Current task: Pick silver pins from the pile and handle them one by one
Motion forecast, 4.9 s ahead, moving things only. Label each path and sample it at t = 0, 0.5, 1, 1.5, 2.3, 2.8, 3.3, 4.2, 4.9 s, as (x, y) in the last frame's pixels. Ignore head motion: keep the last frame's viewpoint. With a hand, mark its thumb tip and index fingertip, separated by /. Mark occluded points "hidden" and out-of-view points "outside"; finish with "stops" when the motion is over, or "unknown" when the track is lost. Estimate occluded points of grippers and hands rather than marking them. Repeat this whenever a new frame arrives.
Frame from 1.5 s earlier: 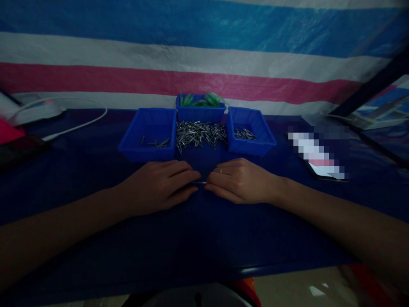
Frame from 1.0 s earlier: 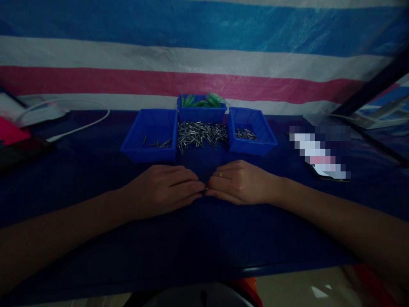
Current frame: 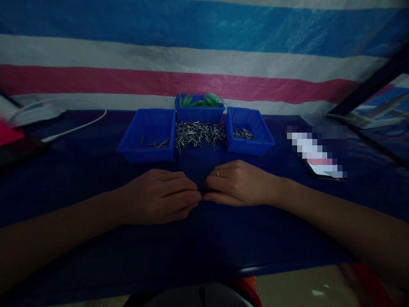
silver pin: (201, 190) (201, 189) (201, 188) (197, 182) stops
left hand: (193, 202)/(198, 201) (190, 201)/(193, 207) (193, 189)/(193, 188) (192, 182)/(187, 184) (189, 182)/(187, 184) (189, 180)/(188, 183) (191, 183)/(188, 184) stops
right hand: (204, 199)/(213, 192) (203, 198)/(210, 191) (203, 197)/(210, 190) (206, 187)/(214, 187) stops

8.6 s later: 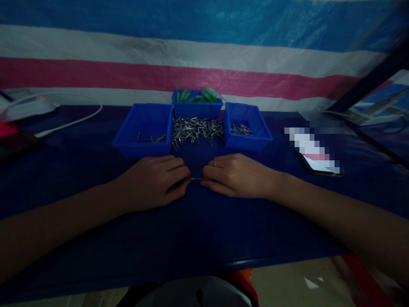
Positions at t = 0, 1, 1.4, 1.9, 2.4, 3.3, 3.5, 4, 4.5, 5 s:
silver pin: (197, 178) (197, 179) (196, 179) (196, 179) (196, 179) (195, 173) (195, 173) (196, 172) (194, 166) (197, 149)
left hand: (187, 179)/(184, 181) (188, 180)/(185, 181) (188, 180)/(184, 181) (188, 180)/(185, 181) (188, 180)/(185, 181) (188, 174)/(184, 176) (188, 172)/(181, 178) (187, 173)/(184, 175) (185, 167)/(184, 167) (186, 167)/(187, 153)
right hand: (201, 185)/(209, 183) (201, 184)/(210, 182) (201, 185)/(209, 182) (201, 185)/(208, 182) (201, 185)/(209, 182) (201, 177)/(209, 178) (201, 178)/(210, 179) (201, 178)/(211, 178) (203, 179)/(204, 176) (205, 166)/(200, 168)

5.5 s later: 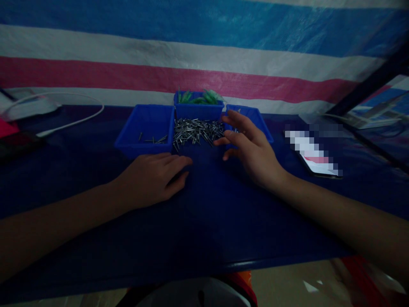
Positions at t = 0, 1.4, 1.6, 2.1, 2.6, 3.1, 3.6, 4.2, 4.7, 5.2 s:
silver pin: hidden hidden hidden hidden (206, 148) (203, 154) (198, 163) stops
left hand: (186, 171)/(191, 165) (185, 173)/(183, 175) stops
right hand: (223, 133)/(222, 110) (202, 173)/(197, 155) (203, 172)/(198, 155) (204, 172)/(200, 157) (204, 172)/(200, 163) (205, 172)/(204, 170) (204, 179)/(201, 177) stops

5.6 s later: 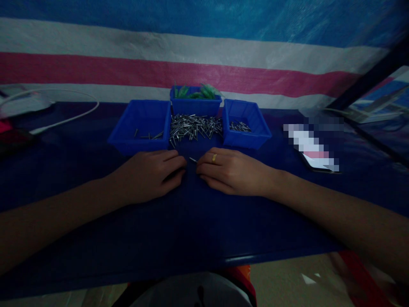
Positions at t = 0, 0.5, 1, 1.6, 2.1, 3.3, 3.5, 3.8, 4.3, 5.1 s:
silver pin: (195, 160) (195, 160) (195, 160) (195, 160) (195, 163) (191, 171) stops
left hand: (183, 172)/(181, 173) (182, 172)/(180, 173) (183, 172)/(181, 172) (183, 172)/(181, 172) (183, 171)/(189, 161) (183, 172)/(184, 170) stops

